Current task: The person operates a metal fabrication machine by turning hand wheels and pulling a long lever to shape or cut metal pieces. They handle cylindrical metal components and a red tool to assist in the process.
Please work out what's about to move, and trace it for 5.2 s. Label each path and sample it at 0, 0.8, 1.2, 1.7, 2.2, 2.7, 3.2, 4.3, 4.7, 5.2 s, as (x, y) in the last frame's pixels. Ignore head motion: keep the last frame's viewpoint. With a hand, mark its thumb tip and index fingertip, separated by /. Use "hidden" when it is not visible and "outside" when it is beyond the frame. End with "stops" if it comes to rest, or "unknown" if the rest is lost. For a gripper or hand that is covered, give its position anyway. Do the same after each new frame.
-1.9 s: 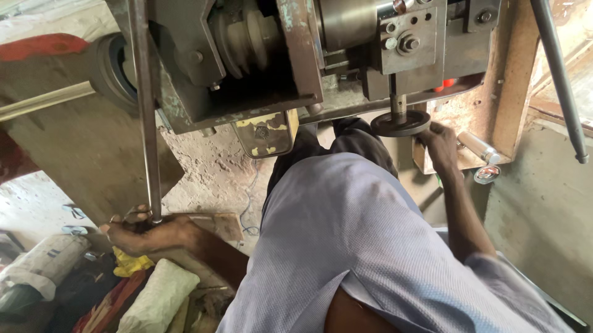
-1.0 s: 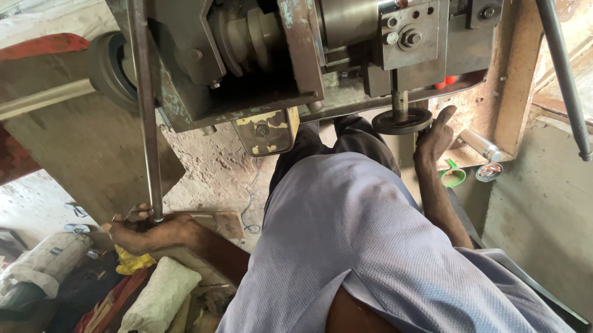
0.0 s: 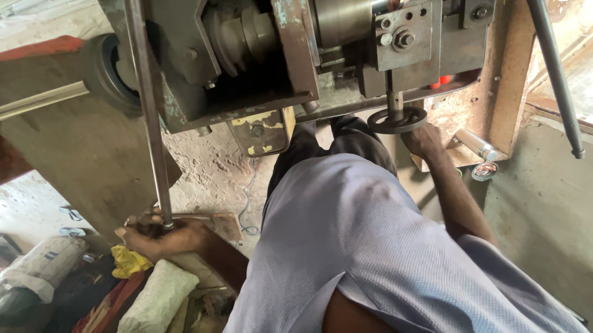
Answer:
left hand: (124, 235)/(124, 224) (108, 232)/(126, 220) (108, 234)/(125, 219) (112, 232)/(128, 220) (111, 233)/(128, 220) (106, 231)/(128, 219) (106, 232)/(125, 218) (104, 234)/(122, 221) (123, 232)/(125, 222) (105, 233)/(123, 220)
right hand: (396, 127)/(394, 120) (412, 123)/(401, 133) (454, 112)/(428, 139) (403, 127)/(398, 135) (383, 139)/(380, 145) (388, 143)/(389, 136) (419, 123)/(405, 135) (391, 126)/(390, 130) (384, 130)/(381, 123) (408, 132)/(400, 133)

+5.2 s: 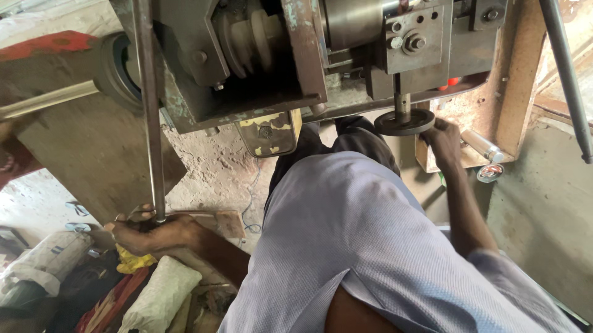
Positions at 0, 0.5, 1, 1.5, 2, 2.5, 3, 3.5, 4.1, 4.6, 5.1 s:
left hand: (106, 231)/(124, 217) (107, 231)/(127, 215) (109, 231)/(127, 217) (107, 229)/(126, 218) (127, 236)/(133, 218) (104, 229)/(125, 217) stops
right hand: (410, 132)/(402, 134) (448, 116)/(419, 121) (456, 112)/(429, 139) (398, 129)/(397, 131) (404, 128)/(404, 119) (392, 128)/(394, 125) (454, 114)/(423, 134) (452, 109)/(426, 138) (402, 144)/(393, 149) (378, 135)/(383, 128) (398, 129)/(392, 141)

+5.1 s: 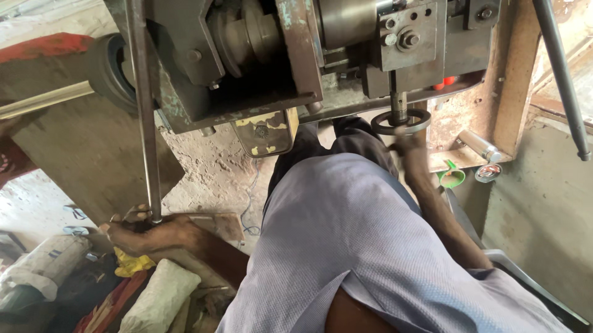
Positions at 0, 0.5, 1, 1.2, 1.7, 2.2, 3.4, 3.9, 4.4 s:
left hand: (103, 230)/(125, 219) (106, 230)/(124, 218) (106, 232)/(124, 219) (105, 231)/(124, 221) (120, 234)/(134, 218) (106, 229)/(123, 216) stops
right hand: (397, 129)/(391, 140) (452, 113)/(425, 138) (392, 128)/(386, 134) (394, 125)/(393, 129) (398, 124)/(397, 118) (403, 129)/(402, 120) (408, 122)/(397, 131) (385, 147)/(381, 145) (382, 137)/(384, 133)

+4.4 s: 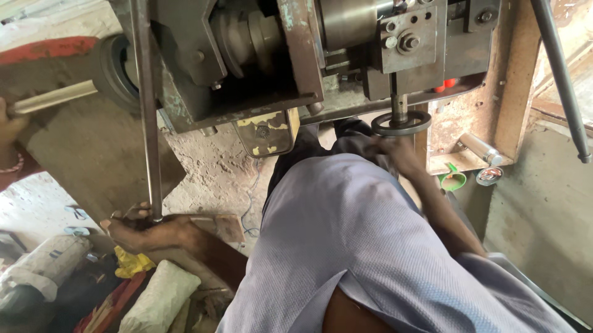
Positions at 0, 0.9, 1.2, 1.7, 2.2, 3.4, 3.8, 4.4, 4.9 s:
left hand: (104, 228)/(122, 214) (102, 231)/(125, 221) (103, 232)/(125, 220) (102, 228)/(124, 217) (114, 236)/(127, 220) (102, 233)/(126, 224) stops
right hand: (380, 138)/(381, 134) (452, 114)/(430, 140) (453, 112)/(430, 140) (385, 123)/(383, 128) (392, 126)/(392, 125) (451, 113)/(429, 139) (445, 111)/(422, 139) (392, 146)/(386, 145) (378, 136)/(382, 135)

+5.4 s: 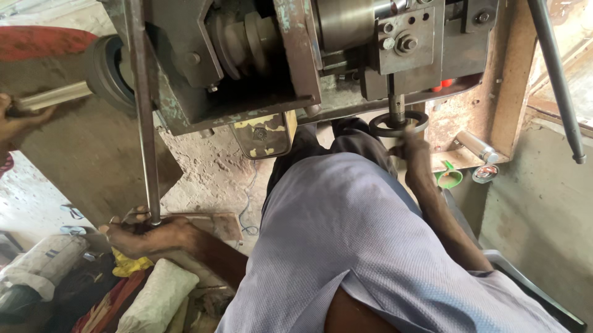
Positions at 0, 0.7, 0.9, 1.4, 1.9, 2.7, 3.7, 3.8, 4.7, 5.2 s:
black hand wheel: (398, 124) (397, 123) (398, 125) (395, 126) (396, 122) (398, 122) (399, 124) (399, 127) (402, 150) (402, 150)
long steel lever: (145, 111) (144, 112) (146, 112) (143, 113) (142, 111) (143, 109) (144, 114) (146, 116) (188, 136) (194, 136)
left hand: (105, 234)/(122, 220) (105, 236)/(125, 224) (106, 235)/(123, 220) (105, 236)/(117, 219) (102, 237)/(125, 224) (104, 236)/(126, 222) (109, 234)/(124, 220) (111, 232)/(125, 220) (222, 199)/(196, 186) (228, 187)/(197, 171)
right hand: (403, 127)/(391, 137) (406, 128)/(395, 147) (378, 132)/(378, 128) (380, 138)/(380, 134) (397, 142)/(392, 142) (447, 112)/(419, 135) (406, 132)/(399, 136) (397, 148)/(391, 149) (421, 118)/(437, 113) (418, 41)/outside

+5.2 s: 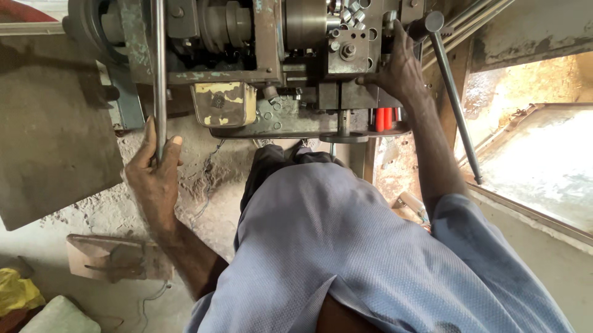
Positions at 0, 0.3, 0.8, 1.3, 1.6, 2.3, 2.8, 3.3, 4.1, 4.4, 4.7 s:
long steel lever: (159, 81) (160, 79) (159, 79) (161, 78) (161, 79) (161, 62) (162, 70) (167, 92) (167, 96) (182, 80) (182, 80)
small metal ring: (372, 34) (372, 34) (372, 37) (375, 31) (401, 24) (391, 83) (380, 88) (333, 99) (333, 98) (331, 108) (326, 139)
left hand: (177, 143)/(150, 120) (176, 141)/(149, 121) (175, 141)/(150, 122) (178, 141)/(151, 123) (177, 145)/(148, 123) (175, 145)/(146, 123) (176, 146)/(147, 124) (180, 150)/(151, 129) (155, 156)/(150, 153) (252, 154)/(245, 140) (321, 147)/(327, 129)
right hand: (361, 80)/(398, 20) (365, 72)/(383, 17) (371, 48)/(380, 27) (377, 36)/(376, 26) (399, 39)/(406, 13) (413, 83)/(392, 97) (403, 87)/(381, 101) (335, 114)/(335, 109) (327, 110)/(347, 105) (328, 124)/(342, 100) (323, 148)/(320, 134)

